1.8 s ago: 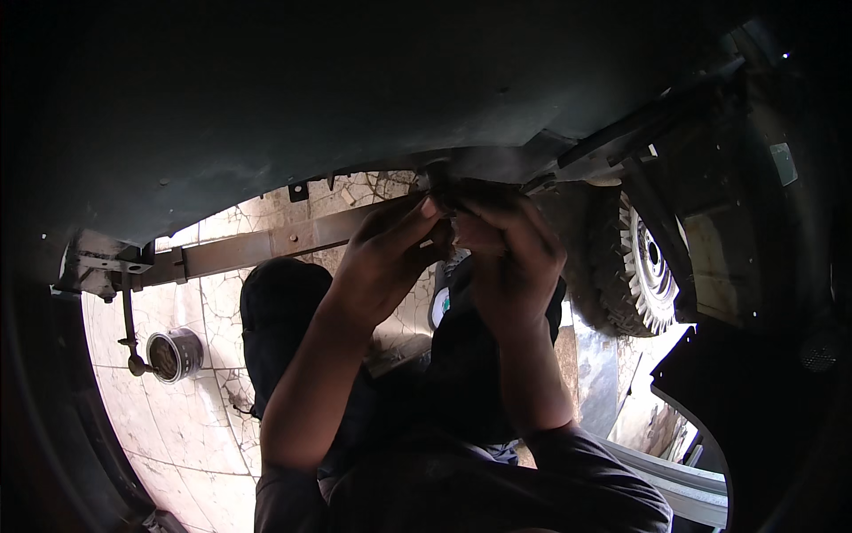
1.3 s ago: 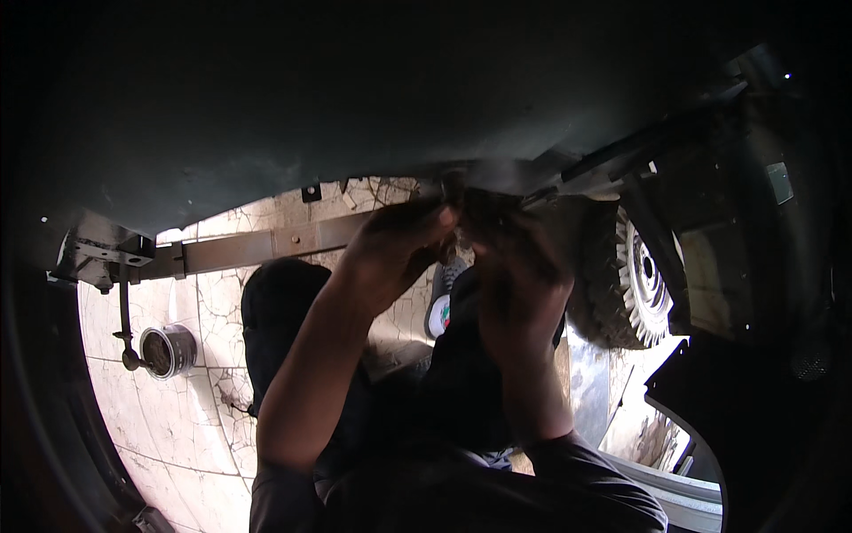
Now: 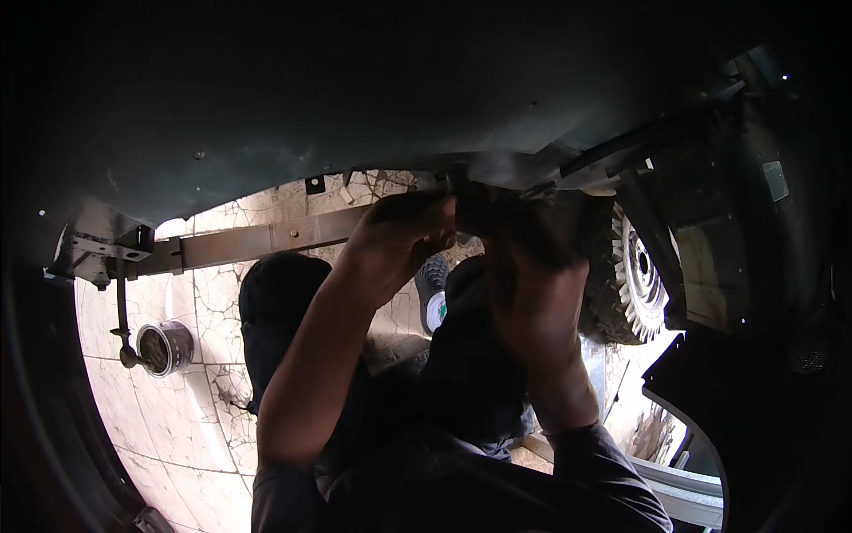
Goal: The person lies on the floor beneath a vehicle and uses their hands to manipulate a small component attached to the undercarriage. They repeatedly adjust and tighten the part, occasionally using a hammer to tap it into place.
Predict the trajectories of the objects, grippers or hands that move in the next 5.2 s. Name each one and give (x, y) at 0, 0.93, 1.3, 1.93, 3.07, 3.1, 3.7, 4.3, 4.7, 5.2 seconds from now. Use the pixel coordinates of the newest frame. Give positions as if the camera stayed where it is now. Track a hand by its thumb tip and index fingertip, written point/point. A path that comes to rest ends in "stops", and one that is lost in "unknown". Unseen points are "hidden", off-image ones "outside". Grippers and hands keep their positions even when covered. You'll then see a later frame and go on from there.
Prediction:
right hand: (493, 240)/(475, 206) (501, 243)/(488, 219) (504, 241)/(476, 212) (508, 237)/(478, 194) (509, 243)/(480, 207) (508, 245)/(479, 210) (503, 234)/(481, 206) (497, 237)/(481, 209) (503, 235)/(482, 205) (496, 231)/(479, 202)

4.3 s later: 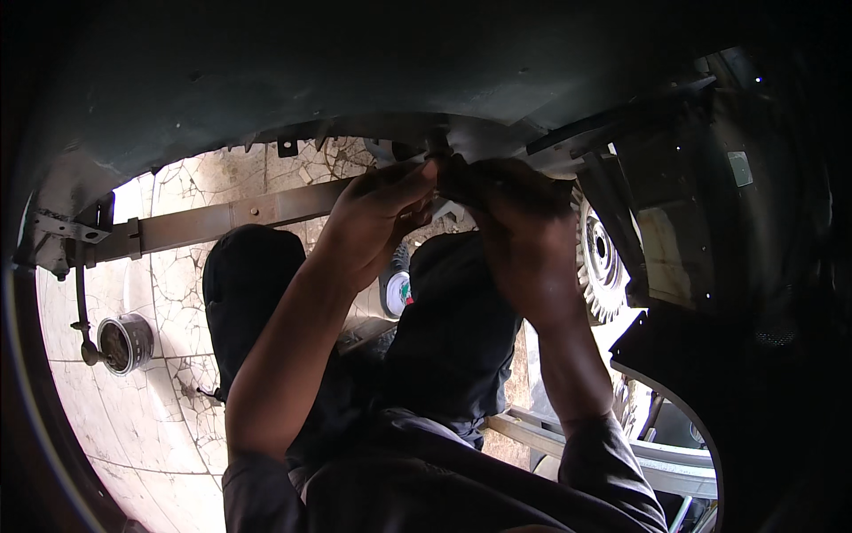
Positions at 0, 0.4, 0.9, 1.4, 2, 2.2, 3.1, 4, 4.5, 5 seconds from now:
small piece of sandpaper: (457, 179) (462, 177) (452, 178) (454, 181) (456, 178) (455, 182) (452, 184) (475, 168) (491, 179) (485, 181)
left hand: (432, 166)/(445, 174) (433, 165)/(443, 176) (427, 168)/(446, 172) (426, 172)/(436, 176) (422, 163)/(444, 169) (422, 167)/(446, 172) (420, 159)/(442, 164) (415, 153)/(449, 163) (410, 161)/(435, 169) (420, 167)/(440, 171)
right hand: (478, 206)/(465, 176) (483, 204)/(466, 172) (477, 199)/(463, 168) (479, 202)/(465, 175) (479, 193)/(468, 166) (477, 199)/(467, 178) (479, 201)/(467, 173) (505, 181)/(499, 159) (504, 177)/(488, 174) (497, 183)/(482, 182)

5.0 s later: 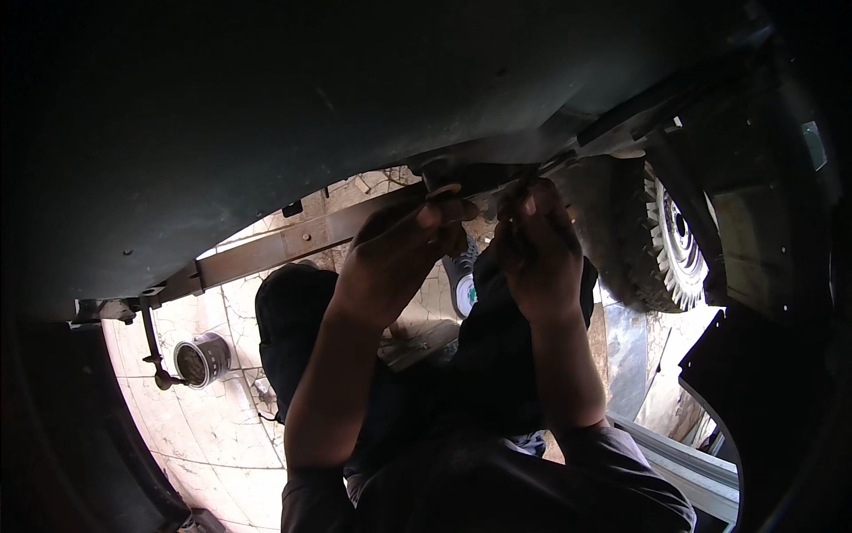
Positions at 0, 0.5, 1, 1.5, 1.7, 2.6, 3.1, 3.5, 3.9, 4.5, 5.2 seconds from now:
small piece of sandpaper: (515, 195) (460, 193) (479, 199) (476, 199) (481, 194) (477, 199) (479, 197) (469, 199) (486, 200) (469, 197) (476, 199)
left hand: (425, 202)/(461, 192) (436, 202)/(472, 189) (449, 203)/(480, 195) (451, 200)/(478, 198) (450, 200)/(476, 199) (449, 199)/(477, 193) (447, 195)/(474, 194) (449, 201)/(476, 197) (447, 199)/(472, 198) (447, 201)/(470, 203) (448, 199)/(474, 194)
right hand: (528, 196)/(513, 195) (470, 209)/(472, 193) (484, 195)/(482, 197) (493, 199)/(478, 196) (491, 188)/(485, 191) (491, 194)/(483, 200) (482, 176)/(478, 182) (482, 195)/(480, 197) (492, 190)/(489, 188) (483, 191)/(490, 192) (482, 192)/(483, 187)

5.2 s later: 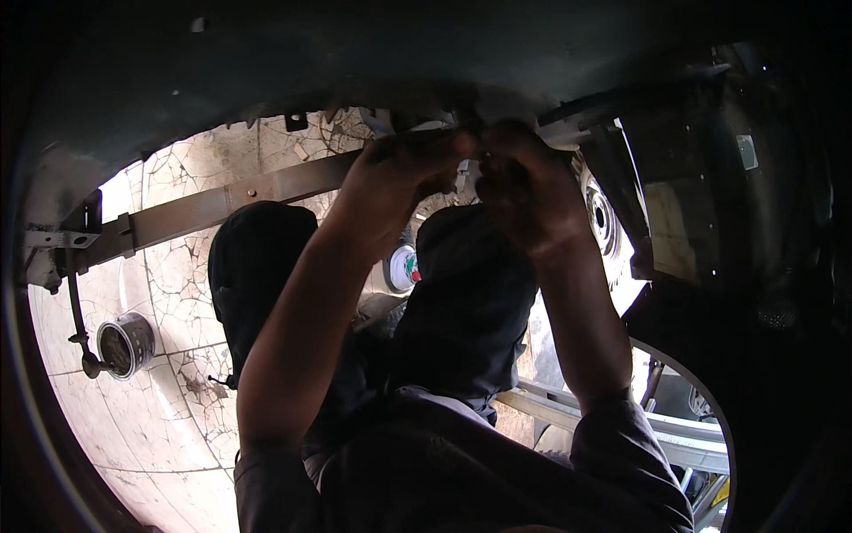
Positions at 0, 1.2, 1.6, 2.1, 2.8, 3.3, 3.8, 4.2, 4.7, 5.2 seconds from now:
small piece of sandpaper: (483, 143) (479, 143) (485, 141) (514, 162) (483, 168) (518, 135) (482, 142) stops
left hand: (456, 140)/(469, 143) (456, 143)/(468, 146) (456, 142)/(465, 149) (457, 143)/(465, 140) (440, 156)/(453, 144) (446, 143)/(467, 140) (458, 141)/(474, 143) stops
right hand: (492, 136)/(490, 133) (493, 140)/(501, 146) (493, 136)/(495, 144) (509, 172)/(515, 162) (484, 170)/(473, 167) (493, 166)/(492, 149) (494, 141)/(480, 142) (494, 143)/(479, 145) (491, 137)/(488, 146) (489, 140)/(487, 145)

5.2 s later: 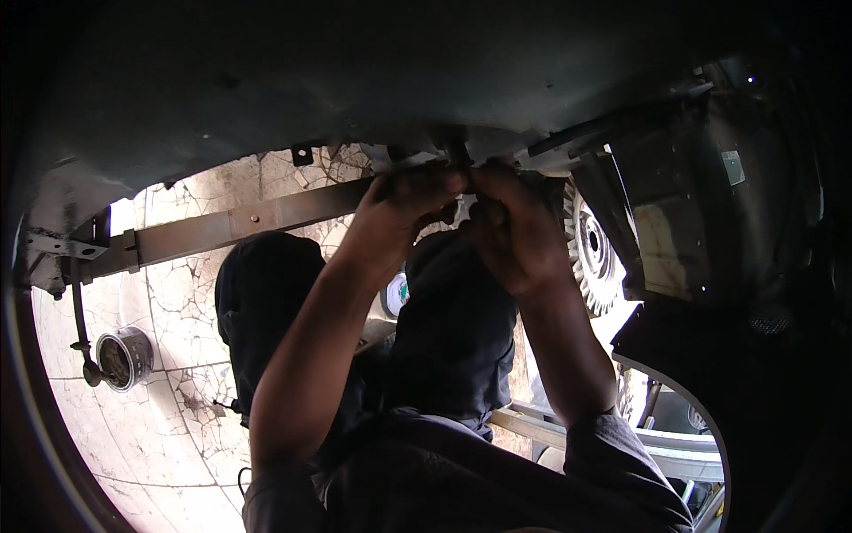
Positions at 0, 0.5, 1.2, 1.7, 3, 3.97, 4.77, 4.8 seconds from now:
right hand: (486, 176)/(483, 181) (492, 175)/(499, 181) (496, 177)/(497, 183) (484, 181)/(484, 178) (484, 207)/(472, 171) (482, 210)/(472, 182) (475, 204)/(471, 190) (476, 201)/(471, 185)

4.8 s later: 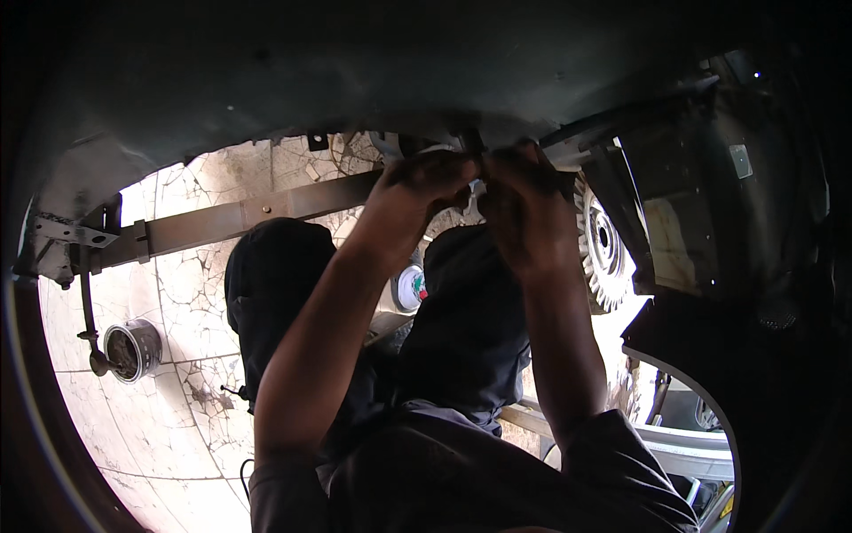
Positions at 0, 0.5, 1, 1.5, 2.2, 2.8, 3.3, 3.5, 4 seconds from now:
small piece of sandpaper: (485, 164) (484, 158) (482, 155) (490, 161) (478, 177) (501, 179) (471, 198) (462, 201) (452, 220)
left hand: (465, 164)/(477, 166) (466, 152)/(480, 156) (462, 157)/(477, 158) (454, 154)/(472, 152) (450, 164)/(459, 158) (420, 157)/(443, 157) (450, 214)/(448, 204) (443, 208)/(443, 199) (439, 212)/(436, 199)
right hand: (482, 180)/(477, 165) (489, 189)/(483, 150) (489, 159)/(493, 152) (511, 164)/(513, 164) (499, 168)/(495, 158) (500, 189)/(491, 171) (472, 205)/(472, 185) (466, 209)/(466, 189) (449, 234)/(461, 205)

